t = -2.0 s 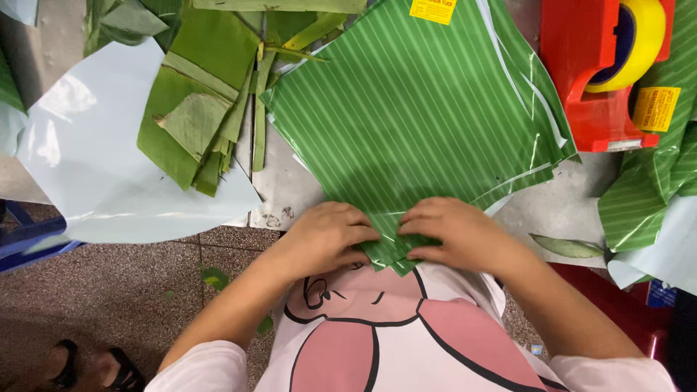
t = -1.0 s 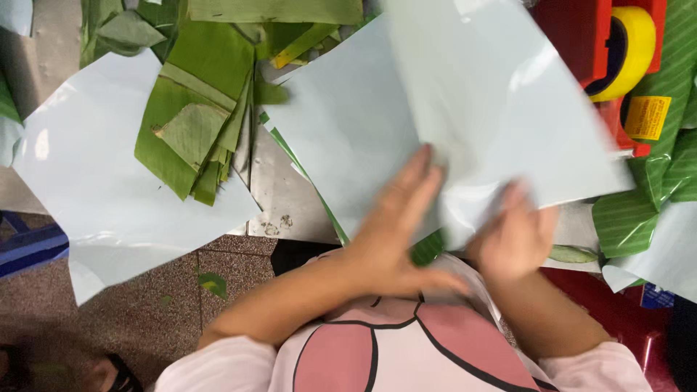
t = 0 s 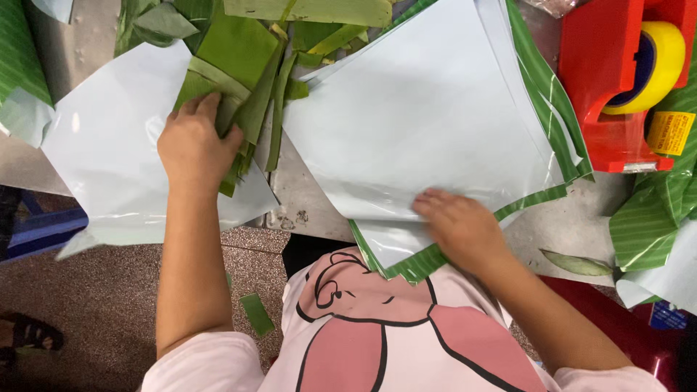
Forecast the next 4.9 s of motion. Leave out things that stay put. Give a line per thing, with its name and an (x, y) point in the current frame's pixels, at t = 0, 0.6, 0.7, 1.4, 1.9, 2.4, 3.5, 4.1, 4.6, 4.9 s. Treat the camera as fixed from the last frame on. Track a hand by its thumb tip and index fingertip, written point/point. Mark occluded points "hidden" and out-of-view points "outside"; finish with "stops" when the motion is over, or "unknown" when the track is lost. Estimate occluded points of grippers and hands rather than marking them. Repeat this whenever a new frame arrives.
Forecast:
green striped wrapping sheet with white back: (419, 120) (428, 136) (451, 131) (461, 127) (394, 135) (412, 125) stops
stack of banana leaf pieces: (223, 93) (264, 117) (350, 114) (405, 135) (397, 155) stops
bunch of banana leaf pieces: hidden hidden (230, 81) (230, 81) (230, 81) (224, 67) (450, 158) (424, 157) stops
torn banana leaf piece: hidden hidden hidden hidden hidden hidden (334, 126) (334, 126) (304, 134) (319, 111)
long banana leaf strip: (307, 10) (307, 10) (307, 10) (307, 10) (307, 10) (307, 10) (307, 10) (307, 10) outside (424, 43)
stack of yellowish banana leaf strips: hidden hidden hidden hidden hidden hidden (216, 94) (210, 58) (213, 73) (213, 73)
left hand: (233, 129)/(215, 92) (267, 175)/(258, 144) (322, 178)/(307, 149) (363, 167)/(371, 138) (338, 162)/(332, 131) (200, 111)/(195, 82) (312, 136)/(298, 113) (218, 103)/(213, 92) (344, 161)/(340, 125) (317, 147)/(316, 123)
right hand: (424, 225)/(418, 200) (426, 243)/(406, 228) (436, 230)/(415, 213) (438, 225)/(427, 205) (441, 219)/(409, 198) (455, 225)/(427, 187) (450, 182)/(446, 171) (417, 152)/(440, 116) (308, 8)/outside (433, 71)/(425, 55)

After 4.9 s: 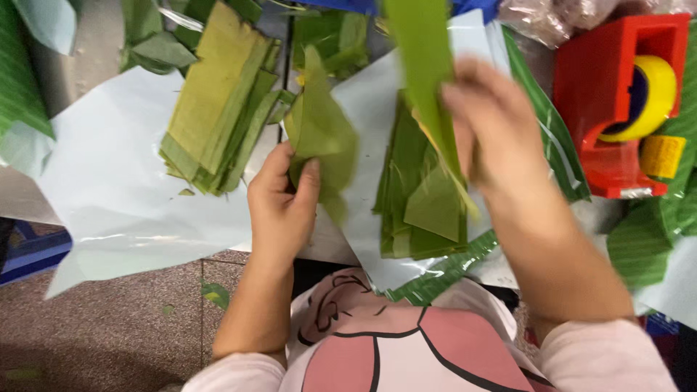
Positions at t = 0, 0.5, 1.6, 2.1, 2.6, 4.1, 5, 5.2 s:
green striped wrapping sheet with white back: (408, 152) (408, 152) (397, 152) (405, 141) (397, 152) (388, 159) (392, 165) (395, 166)
stack of banana leaf pieces: (394, 185) (395, 161) (385, 163) (382, 158) (374, 148) (377, 180) (392, 154) (395, 150)
bunch of banana leaf pieces: (427, 191) (417, 200) (403, 203) (403, 200) (415, 166) (404, 186) (414, 149) (414, 150)
torn banana leaf piece: (321, 136) (476, 145) (468, 154) (464, 161) (456, 169) stops
long banana leaf strip: (427, 76) (439, 150) (423, 148) (414, 147) (398, 147) (379, 157) (378, 145) (379, 140)
left hand: (319, 170)/(318, 146) (380, 189)/(363, 147) (345, 280)/(367, 264) (369, 262)/(369, 253) (375, 224)/(371, 212) (359, 239)/(384, 223) (384, 218)/(385, 204) (391, 190)/(388, 183)
right hand: (435, 100)/(427, 85) (445, 198)/(466, 165) (415, 184)/(421, 167) (405, 186)/(407, 163) (396, 257)/(408, 206) unknown

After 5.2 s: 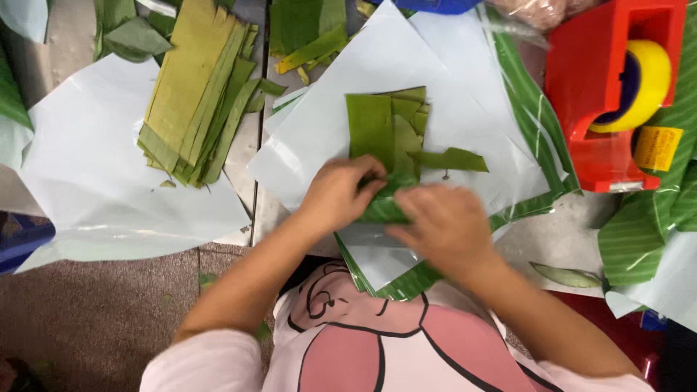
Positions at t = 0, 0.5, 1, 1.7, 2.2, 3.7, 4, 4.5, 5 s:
green striped wrapping sheet with white back: (387, 158) (386, 158) (376, 167) (376, 174) (374, 111) (433, 168) (442, 175) (342, 177) outside
stack of banana leaf pieces: (387, 142) (385, 131) (375, 125) (375, 133) hidden hidden hidden hidden hidden
bunch of banana leaf pieces: (406, 142) (407, 130) (395, 124) hidden hidden hidden hidden hidden hidden
torn banana leaf piece: (446, 160) (463, 159) (460, 147) hidden hidden hidden hidden hidden hidden
long banana leaf strip: (370, 131) (370, 123) (359, 121) (358, 130) hidden hidden hidden hidden hidden
left hand: (381, 182)/(378, 174) (381, 185)/(379, 170) (380, 185)/(375, 160) (374, 169)/(376, 151) (377, 139)/(385, 104) (411, 227)/(409, 151) (400, 257)/(410, 158) (308, 210)/(374, 184) (70, 81)/outside
right hand: (395, 225)/(403, 187) (397, 197)/(400, 173) (398, 184)/(402, 154) (394, 192)/(402, 165) (379, 156)/(403, 125) (483, 249)/(484, 243) (412, 233)/(422, 227) (384, 224)/(410, 217) (417, 218)/(425, 187)

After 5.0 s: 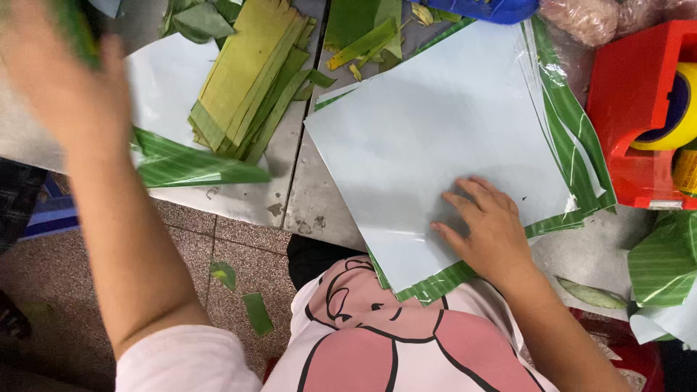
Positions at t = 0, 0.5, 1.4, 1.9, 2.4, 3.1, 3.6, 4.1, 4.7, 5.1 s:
green striped wrapping sheet with white back: (71, 27) (135, 78) stops
stack of yellowish banana leaf strips: (253, 78) (254, 59) (381, 139) (440, 169) (435, 171) (428, 168) (411, 187) (411, 187) (426, 136) (423, 137)
left hand: (127, 57)/outside (246, 99)/(240, 75) (338, 181)/(334, 181) (374, 287)/(387, 270) (393, 267)/(381, 251) (388, 262)/(409, 264) (383, 252)/(412, 239) (384, 251)/(414, 237) (422, 182)/(421, 154) (409, 191)/(415, 164)
right hand: (438, 224)/(449, 195) (432, 207)/(450, 162) (439, 224)/(435, 174) (426, 200)/(426, 173) (428, 201)/(423, 174) (418, 203)/(415, 173) (502, 98)/(528, 59) unknown

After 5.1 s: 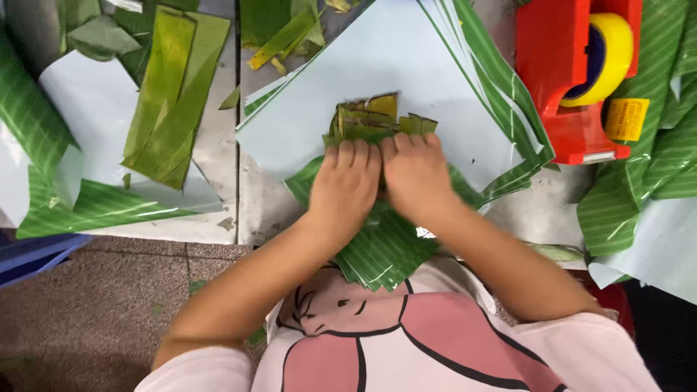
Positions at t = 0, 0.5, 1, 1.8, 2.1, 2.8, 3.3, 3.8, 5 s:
green striped wrapping sheet with white back: (376, 125) (373, 139) (375, 171) (415, 241) (446, 205) (384, 145) (409, 174) (28, 73) outside
stack of yellowish banana leaf strips: (376, 122) (360, 128) hidden hidden hidden hidden hidden hidden hidden
few long banana leaf strips: (174, 98) (174, 98) (174, 98) (174, 98) (174, 98) (174, 98) (174, 98) (174, 98) (269, 140)
left hand: (369, 179)/(370, 151) (376, 158)/(373, 131) (380, 203)/(369, 161) (379, 216)/(391, 191) (379, 259)/(381, 194) (377, 209)/(374, 130) (386, 234)/(406, 176) (112, 138)/outside (266, 160)/(258, 138)
right hand: (387, 179)/(391, 153) (385, 185)/(390, 148) (387, 206)/(391, 169) (388, 234)/(394, 232) (606, 120)/(599, 127) (600, 175)/(610, 181) (401, 237)/(404, 223) (407, 201)/(410, 192) unknown

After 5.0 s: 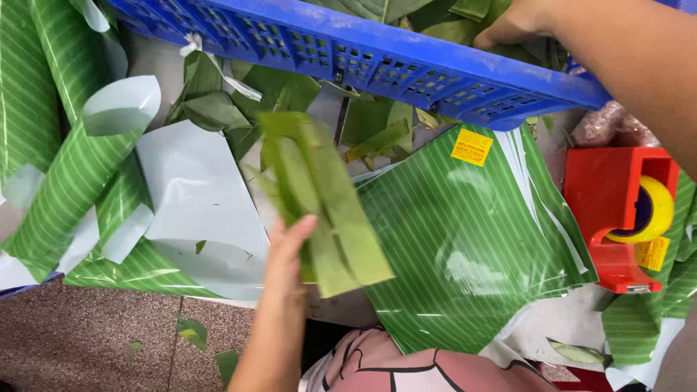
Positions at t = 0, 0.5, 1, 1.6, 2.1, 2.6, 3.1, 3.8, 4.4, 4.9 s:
few long banana leaf strips: (321, 207) (361, 221) (157, 145) (180, 152) stops
large stack of banana leaf pieces: hidden hidden hidden (262, 216) (280, 215) (342, 288) stops
bunch of pale banana leaf pieces: hidden hidden hidden hidden (245, 118) (299, 137) (246, 137) (185, 158) (299, 204) (324, 194)
green striped wrapping sheets: (457, 240) (457, 240) (457, 240) (457, 240) (457, 240) (457, 240) (457, 240) (457, 240) (579, 282) (486, 258)
left hand: (311, 222)/(301, 196) (353, 234)/(362, 207) (185, 153)/(190, 118) (198, 143)/(151, 128) (254, 177)/(222, 156) (327, 209)/(309, 186) (267, 184)/(254, 160) (213, 196)/(200, 169) (306, 260)/(315, 233) (322, 231)/(323, 214)

